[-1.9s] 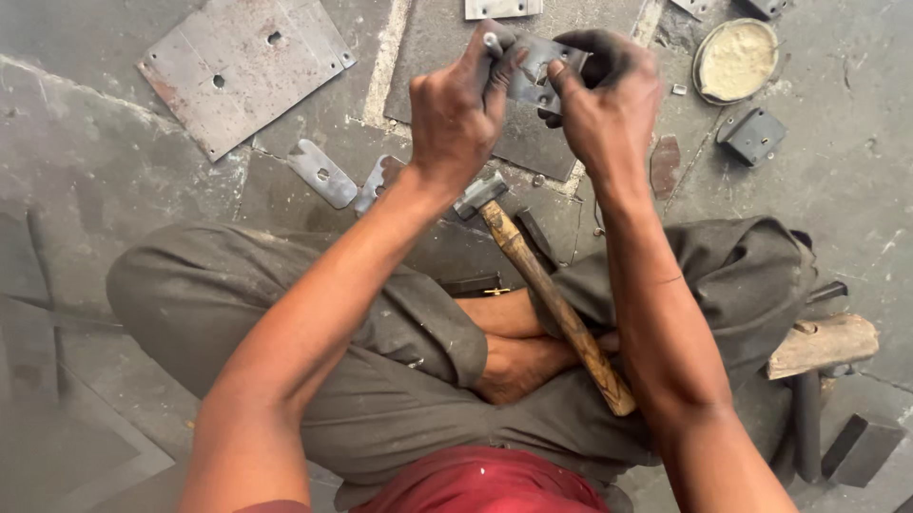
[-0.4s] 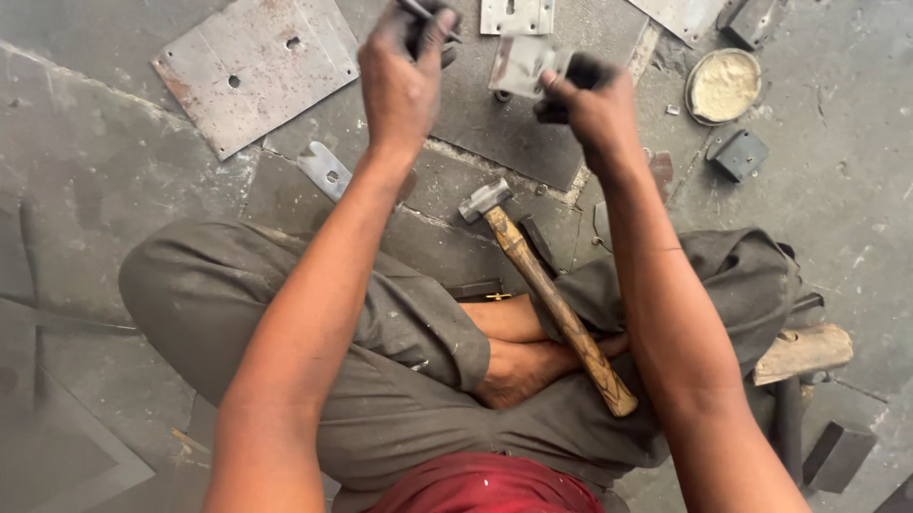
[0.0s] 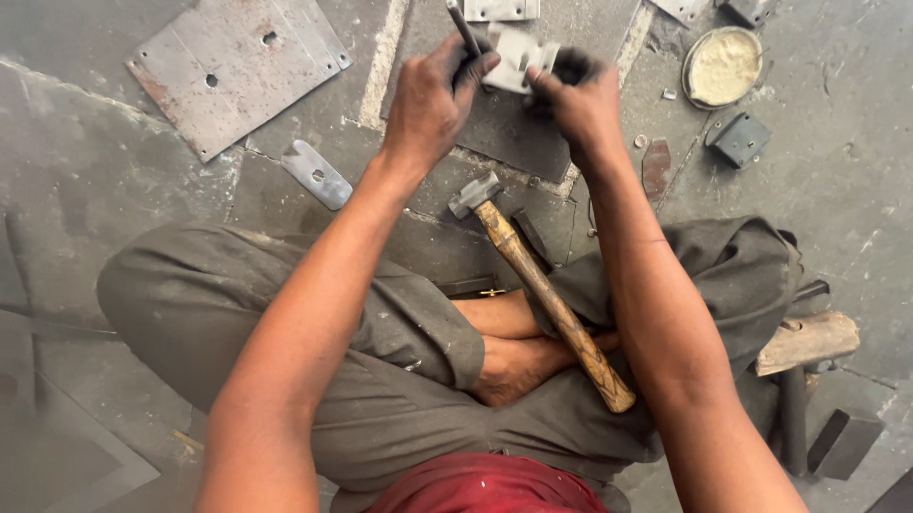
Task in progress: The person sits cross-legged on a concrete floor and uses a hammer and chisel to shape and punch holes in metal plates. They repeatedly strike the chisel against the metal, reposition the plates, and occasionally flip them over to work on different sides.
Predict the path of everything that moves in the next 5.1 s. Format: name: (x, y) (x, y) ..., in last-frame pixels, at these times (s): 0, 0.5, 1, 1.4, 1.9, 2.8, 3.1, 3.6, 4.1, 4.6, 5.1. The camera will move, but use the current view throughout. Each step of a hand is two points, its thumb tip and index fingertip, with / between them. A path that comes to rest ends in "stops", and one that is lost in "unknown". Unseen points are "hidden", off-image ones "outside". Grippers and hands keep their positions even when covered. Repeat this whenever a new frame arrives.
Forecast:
wooden-handled hammer: (542, 288) (542, 288) (644, 197) (635, 177) (596, 226) (562, 308) (562, 308) (562, 308) (674, 212) outside (567, 291)
thin dark metal punch: (465, 31) (497, 48) (506, 52) (498, 64) (508, 65) (512, 46) outside (499, 50) (500, 34) (497, 47) (488, 34)
small square keyhole plate: (518, 60) (524, 64) (512, 72) (508, 76) (523, 72) (491, 41) (495, 48) (478, 47) (479, 54) (462, 46) (449, 46)
left hand: (493, 57)/(489, 54) (505, 74)/(506, 58) (504, 71)/(511, 45) (504, 70)/(512, 44) (505, 67)/(514, 47) (511, 36)/(529, 20) (487, 9)/outside (501, 71)/(505, 39) (507, 55)/(510, 36) (500, 53)/(508, 24) (499, 36)/(498, 8)
right hand: (532, 70)/(538, 62) (532, 77)/(551, 65) (618, 256)/(634, 246) (663, 218)/(694, 155) (577, 255)/(606, 187) (529, 48)/(530, 38) (515, 47)/(520, 41) (521, 69)/(535, 60) (637, 251)/(657, 252) (767, 198)/(812, 176) (531, 259)/(552, 202)

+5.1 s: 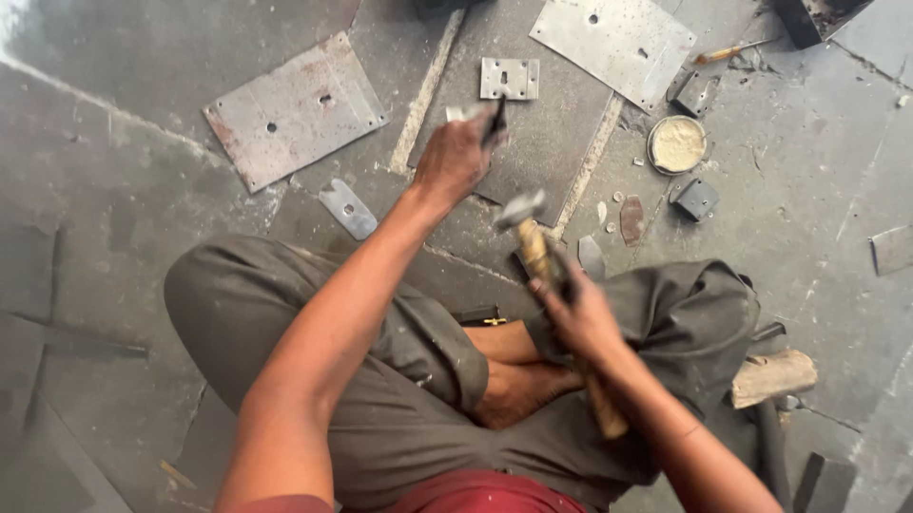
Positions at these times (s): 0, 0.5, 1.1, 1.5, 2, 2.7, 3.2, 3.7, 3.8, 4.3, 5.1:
wooden-handled hammer: (564, 306) (550, 341) (550, 341) (550, 341) (550, 341) (550, 337) (651, 203) (606, 208) (592, 242) (555, 318) (555, 318)
thin dark metal punch: (496, 120) (429, 149) (360, 179) (481, 100) (458, 95) (510, 138) (518, 143) (514, 146) (513, 148) (512, 159) (505, 138)
small square keyhole plate: (471, 121) (513, 71) stops
oblong metal strip with hole: (348, 209) (354, 212) (361, 215) (485, 152) (510, 134) (505, 129) (509, 130) (512, 120) (516, 119) (542, 127) (508, 143)
left hand: (505, 120)/(504, 105) (459, 63)/(439, 63) (370, 210)/(323, 195) (479, 136)/(465, 121) (489, 117)/(483, 123) (517, 157)/(514, 149) (518, 153)/(518, 144) (514, 152)/(521, 136) (512, 149)/(521, 135) (526, 163)/(535, 147) (514, 154)/(511, 151)
right hand: (532, 282)/(548, 236) (505, 195)/(506, 162) (523, 178)/(529, 138) (519, 172)/(510, 163) (521, 157)/(520, 152) (520, 313)/(539, 285) (660, 212)/(670, 193) (615, 239)/(624, 204) (578, 269)/(595, 219) (554, 152)/(553, 142) (515, 165)/(521, 142)

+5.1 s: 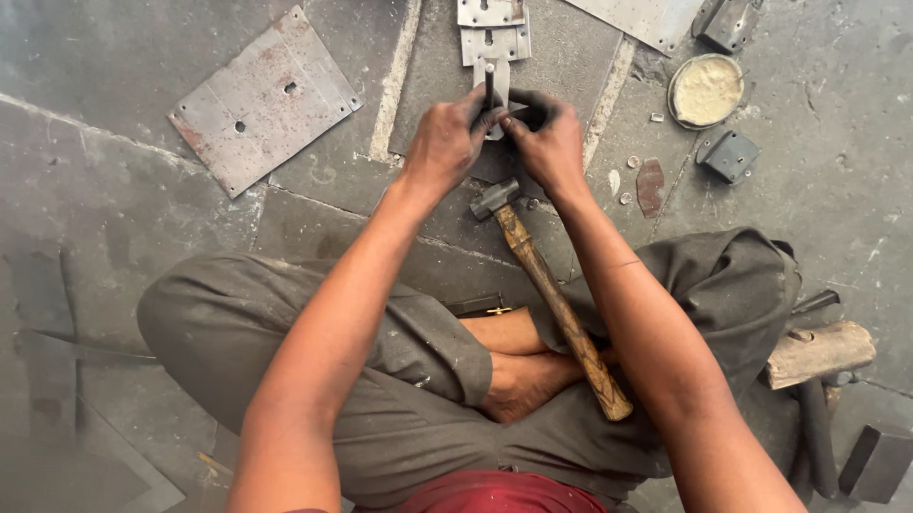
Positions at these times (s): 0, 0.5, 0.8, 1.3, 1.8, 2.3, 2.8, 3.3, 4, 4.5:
wooden-handled hammer: (553, 298) (551, 294) (731, 223) outside (554, 312) (549, 321) (549, 321) (544, 316) (628, 164) (560, 272)
thin dark metal punch: (489, 90) (495, 88) (499, 95) (499, 101) (508, 105) (461, 78) (493, 91) (488, 93) (496, 95) (503, 103)
oblong metal strip with hole: (492, 97) (489, 96) (492, 100) (490, 97) (534, 110) (494, 101) (472, 84) (464, 86) (481, 84) (491, 78)
left hand: (501, 109)/(498, 104) (500, 111)/(501, 94) (503, 114)/(506, 101) (503, 113)/(504, 103) (510, 116)/(509, 101) (475, 77)/(482, 69) (498, 114)/(495, 93) (497, 118)/(493, 109) (504, 113)/(501, 87) (509, 116)/(508, 94)
right hand: (505, 121)/(511, 91) (521, 257)/(545, 222) (644, 260)/(673, 225) (676, 204)/(703, 180) (539, 271)/(546, 235) (524, 123)/(519, 127) (504, 119)/(508, 124) (505, 297)/(523, 253) (625, 225)/(650, 144) (555, 282)/(557, 245)

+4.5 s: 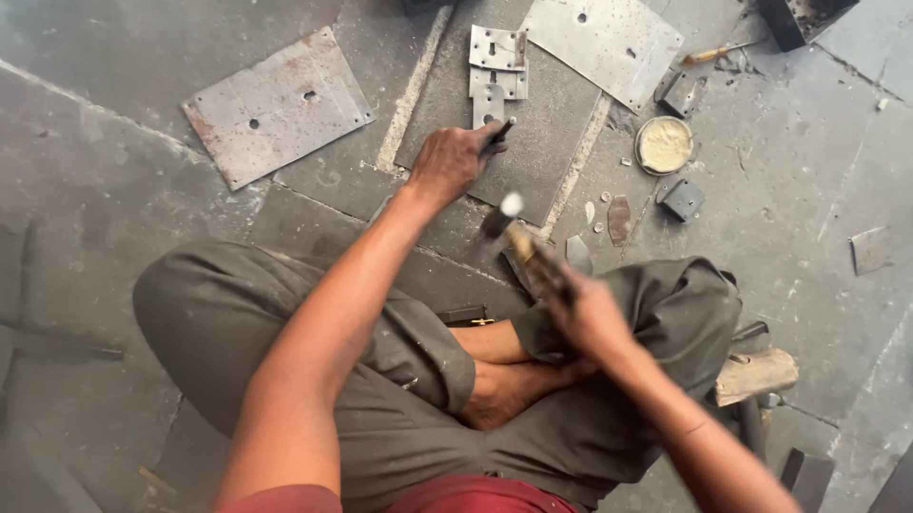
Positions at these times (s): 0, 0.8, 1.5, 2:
wooden-handled hammer: (549, 274) (518, 257) stops
oblong metal strip with hole: (489, 114) (496, 110) (494, 133) (496, 130)
right hand: (547, 281)/(547, 250) (512, 142)/(510, 141) (504, 159)/(506, 157) (497, 240)/(515, 227)

